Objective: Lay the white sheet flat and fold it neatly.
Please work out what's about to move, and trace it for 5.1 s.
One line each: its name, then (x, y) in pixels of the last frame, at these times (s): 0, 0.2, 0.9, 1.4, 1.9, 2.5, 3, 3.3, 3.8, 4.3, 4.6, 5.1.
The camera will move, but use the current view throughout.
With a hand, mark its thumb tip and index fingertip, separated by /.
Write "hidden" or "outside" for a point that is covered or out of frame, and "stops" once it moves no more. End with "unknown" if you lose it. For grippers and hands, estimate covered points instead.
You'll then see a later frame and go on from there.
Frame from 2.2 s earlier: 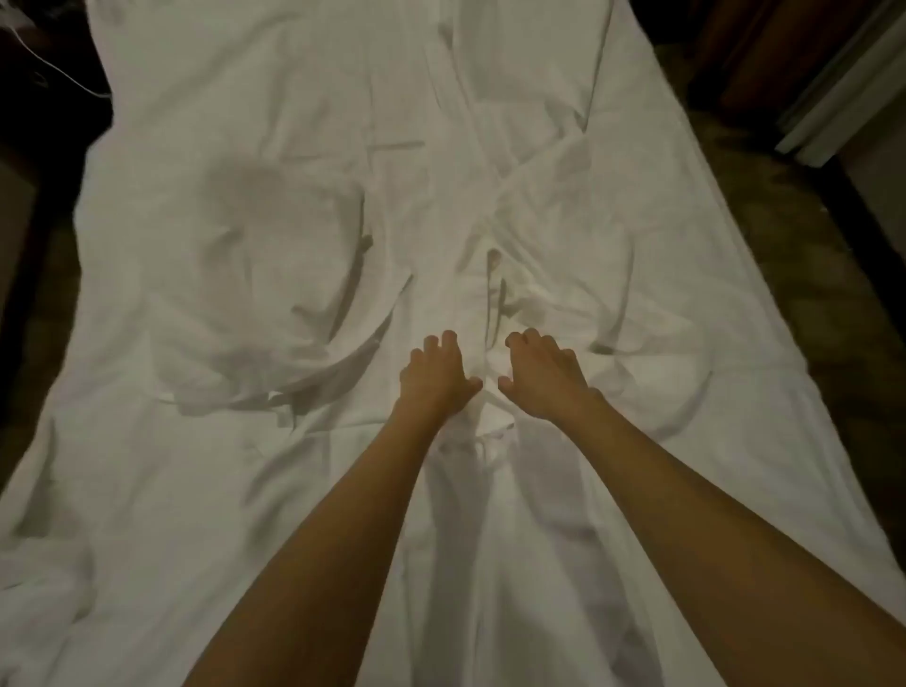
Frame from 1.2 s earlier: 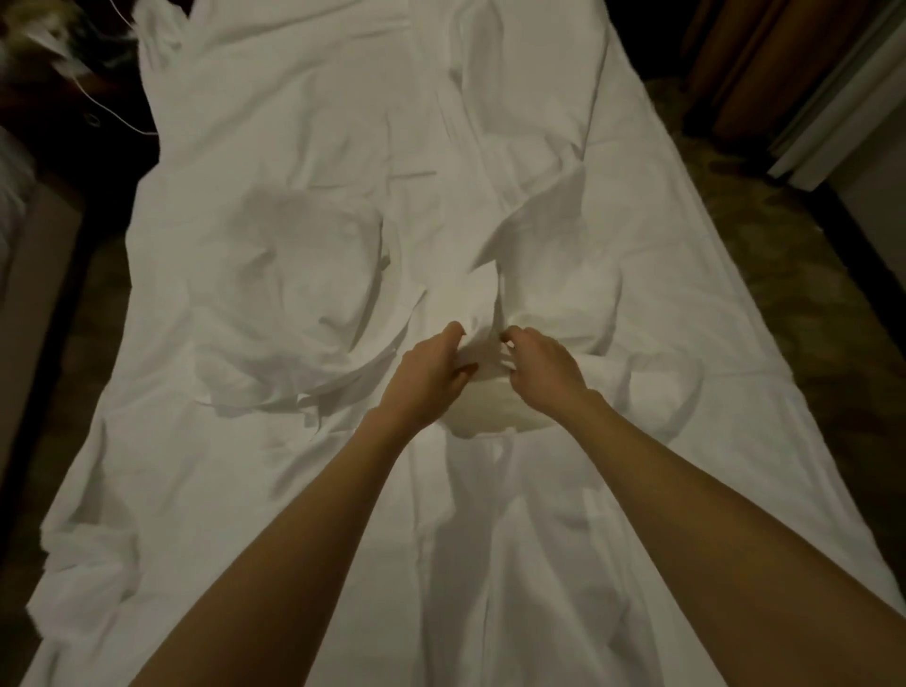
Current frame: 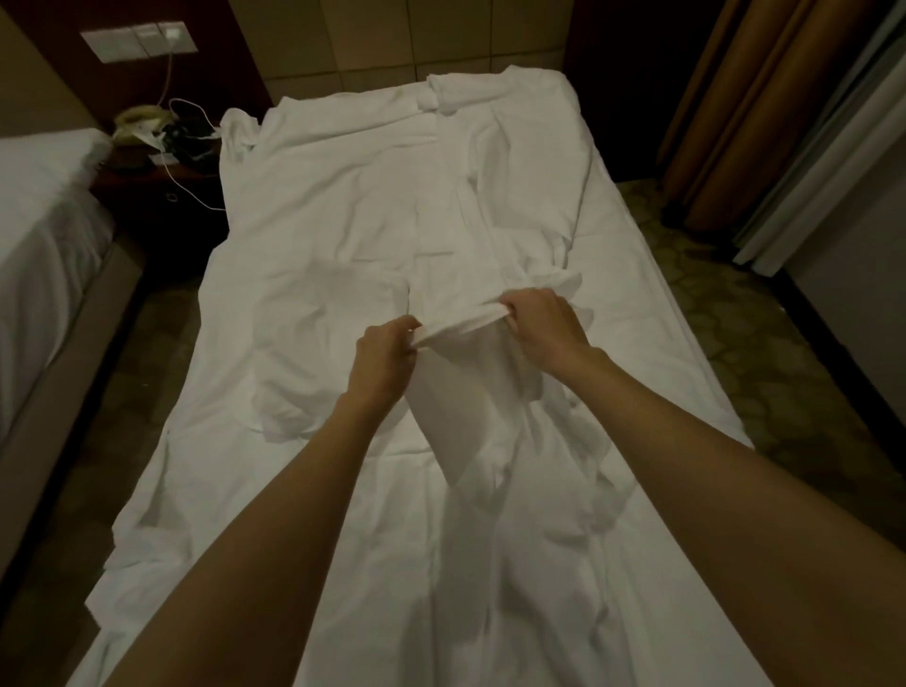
white pillowcase-sized sheet: (517, 404) (512, 377) (480, 317) (474, 282) (398, 247) (372, 254) (341, 264) (339, 257) (385, 291) (385, 262) (439, 311) (419, 256)
left hand: (402, 346)/(417, 340) (386, 335)/(398, 342) (326, 207)/(340, 197) (360, 149)/(361, 200) outside outside outside outside (125, 140)/(118, 166) (404, 108)/(399, 27) (371, 146)/(405, 140) (380, 58)/(394, 48)
right hand: (509, 304)/(505, 317) (490, 265)/(504, 281) (553, 167)/(562, 188) (533, 125)/(552, 168) (537, 131)/(540, 144) (423, 237)/(480, 206) (355, 300)/(411, 261) (429, 241)/(452, 241) (468, 136)/(488, 170) (369, 51)/(371, 52) (412, 179)/(422, 141) (543, 72)/(551, 99)

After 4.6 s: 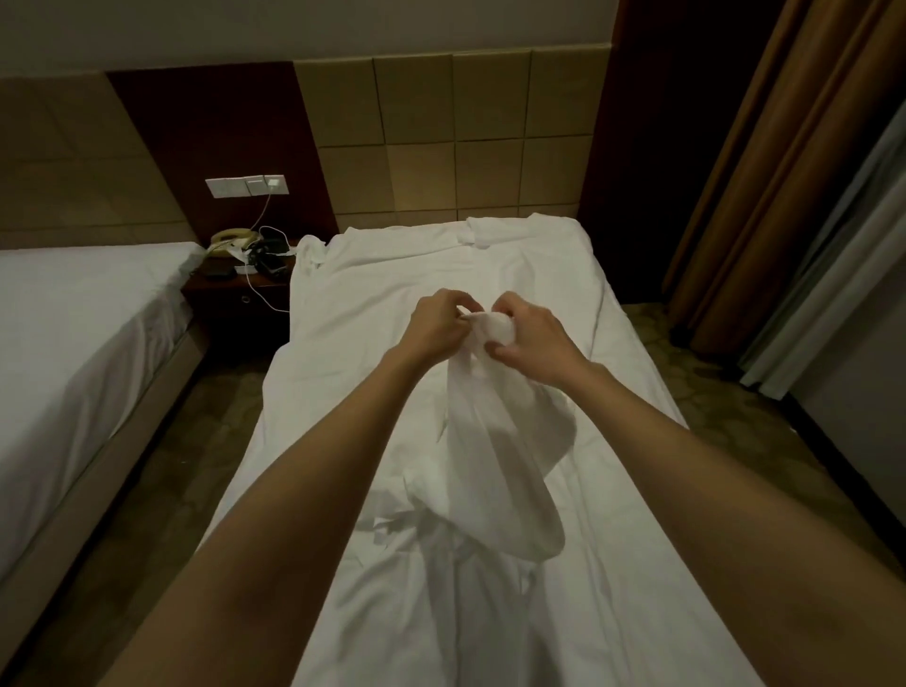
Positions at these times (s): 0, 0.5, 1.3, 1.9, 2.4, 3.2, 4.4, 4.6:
white pillowcase-sized sheet: (498, 432) (484, 390) (482, 476) (495, 512) (486, 525) (480, 563) (539, 611) (581, 641)
left hand: (460, 320)/(481, 315) (472, 272)/(480, 265) (415, 444)/(429, 419) (379, 542)/(397, 525) (402, 576)/(371, 575) outside outside outside
right hand: (486, 343)/(494, 318) (573, 280)/(578, 293) (430, 400)/(421, 392) (440, 529)/(458, 515) (480, 585)/(483, 595) (515, 491)/(515, 489) (602, 564)/(614, 570) (653, 616)/(672, 627)

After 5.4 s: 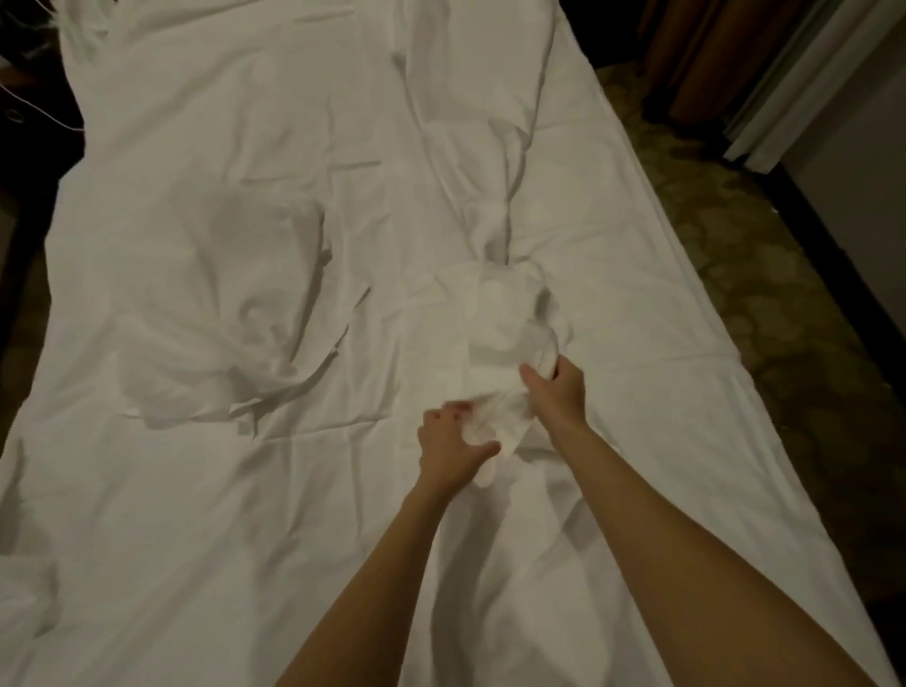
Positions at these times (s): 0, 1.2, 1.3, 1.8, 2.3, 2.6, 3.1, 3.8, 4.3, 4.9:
white pillowcase-sized sheet: (510, 453) (530, 488) (522, 490) (598, 490) (755, 488) (688, 499) (650, 498) (646, 505) (603, 509) (482, 531)
left hand: (500, 442)/(473, 409) (481, 352)/(465, 364) (483, 335)/(467, 354) (643, 301)/(653, 305) (829, 304)/(807, 311) (791, 364)/(760, 358) (695, 453)/(673, 433) (461, 522)/(445, 499) (463, 531)/(435, 515) (268, 473)/(266, 488)
right hand: (523, 367)/(529, 360) (433, 482)/(486, 450) (419, 512)/(472, 491) (686, 510)/(685, 520) (901, 510)/(892, 516) (808, 569)/(804, 571) (852, 587)/(867, 589) (497, 538)/(505, 516) (429, 574)/(445, 547) (226, 582)/(241, 532)

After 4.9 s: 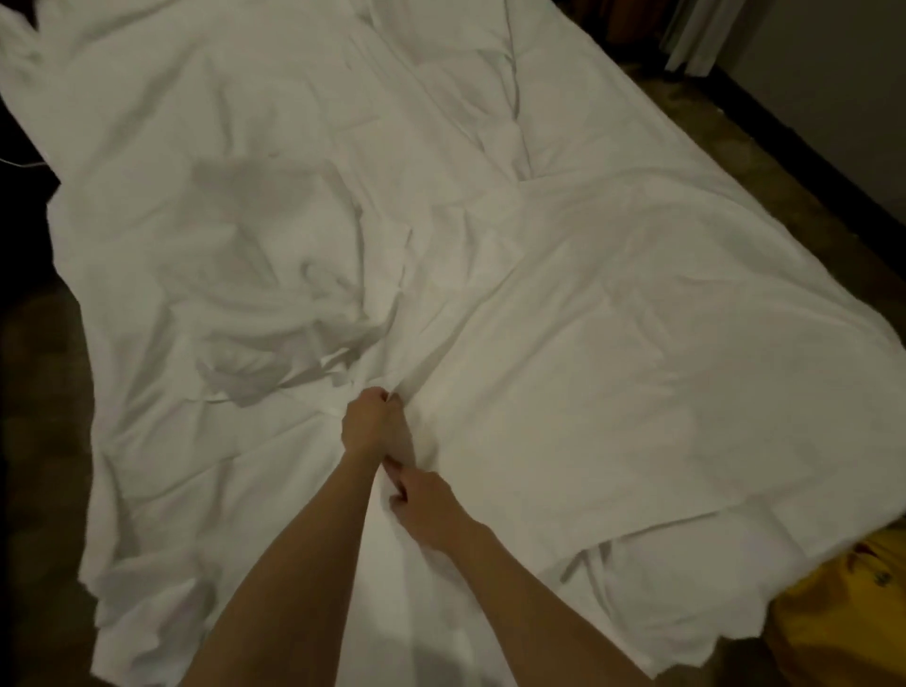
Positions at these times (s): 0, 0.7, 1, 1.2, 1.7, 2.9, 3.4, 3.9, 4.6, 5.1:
white pillowcase-sized sheet: (623, 368) (529, 407) (522, 385) (522, 359) (427, 333) (513, 400) (540, 404) (555, 407) (563, 413) (553, 385)
left hand: (388, 399)/(390, 414) (342, 431)/(332, 434) (318, 383)/(327, 402) (310, 377)/(321, 398) (238, 348)/(252, 383) (303, 583)/(290, 588) (298, 633)/(285, 612) (330, 662)/(317, 644) (385, 503)/(385, 498) (369, 350)/(376, 345)
right hand: (394, 493)/(385, 454) (319, 571)/(323, 538) (373, 336)/(401, 348) (382, 307)/(396, 325) (260, 262)/(261, 275) (362, 659)/(348, 588) (440, 599)/(436, 568) (569, 508)/(560, 532) (474, 557)/(486, 575) (480, 448)/(487, 435)

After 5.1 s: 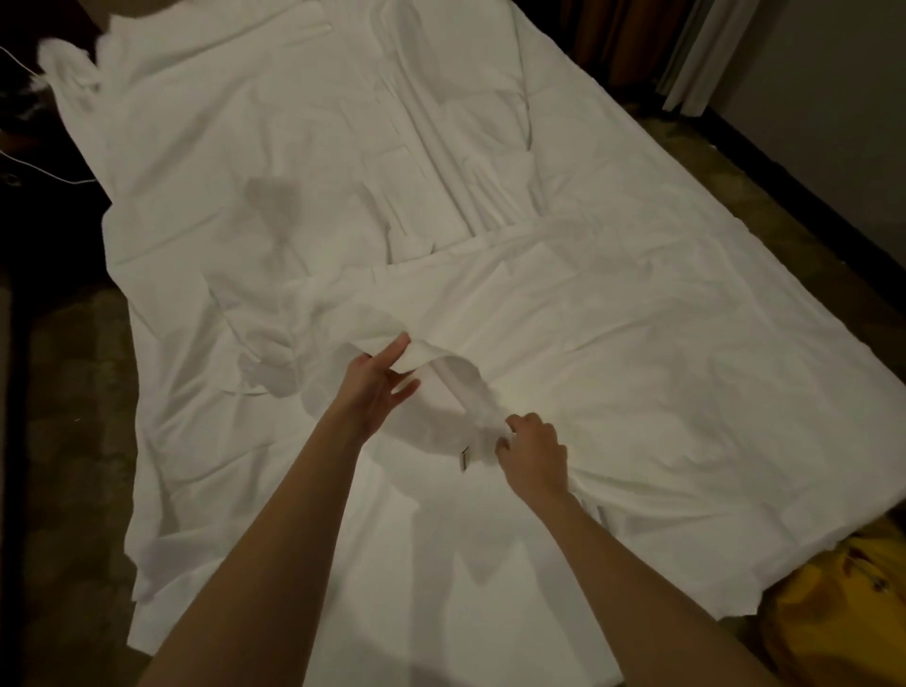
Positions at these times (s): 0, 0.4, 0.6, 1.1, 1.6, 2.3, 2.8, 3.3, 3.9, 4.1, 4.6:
white pillowcase-sized sheet: (566, 375) (554, 313) (542, 288) (458, 237) (441, 261) (425, 259) (431, 325) (427, 337) (422, 354) (421, 372) (426, 395)
left hand: (408, 338)/(413, 336) (351, 255)/(356, 255) (318, 248)/(323, 254) (250, 220)/(259, 215) (296, 358)/(269, 363) (298, 380)/(301, 377) (348, 462)/(347, 487) (287, 403)/(310, 428) (371, 475)/(380, 472) (403, 512)/(397, 507) (304, 600)/(311, 623)
right hand: (500, 434)/(506, 423) (598, 354)/(590, 347) (614, 298)/(613, 303) (526, 135)/(518, 134) (514, 262)/(517, 252) (487, 286)/(488, 292) (487, 427)/(475, 421) (394, 405)/(375, 411) (412, 468)/(419, 461) (405, 508)/(412, 528) (438, 469)/(435, 471)

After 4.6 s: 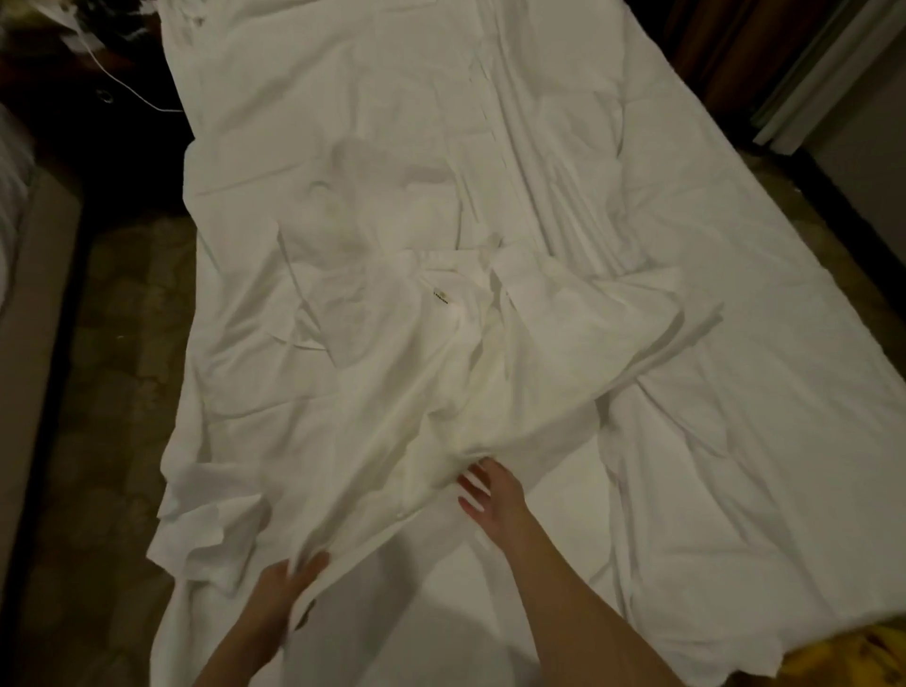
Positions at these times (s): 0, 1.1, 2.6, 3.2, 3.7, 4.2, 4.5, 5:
white pillowcase-sized sheet: (474, 382) (515, 315) (560, 335) (548, 367) (600, 386) (604, 406) (607, 397) (579, 402)
left hand: (324, 554)/(326, 578) (606, 257)/(590, 258) (686, 275)/(687, 290) (738, 383)/(743, 405) (858, 449)/(843, 444) (898, 486)/(884, 488) (903, 496)/outside (883, 432)/(904, 445)
right hand: (475, 458)/(469, 459) (674, 156)/(674, 159) (702, 279)/(700, 270) (804, 344)/(789, 344) outside outside outside (896, 456)/(891, 462)

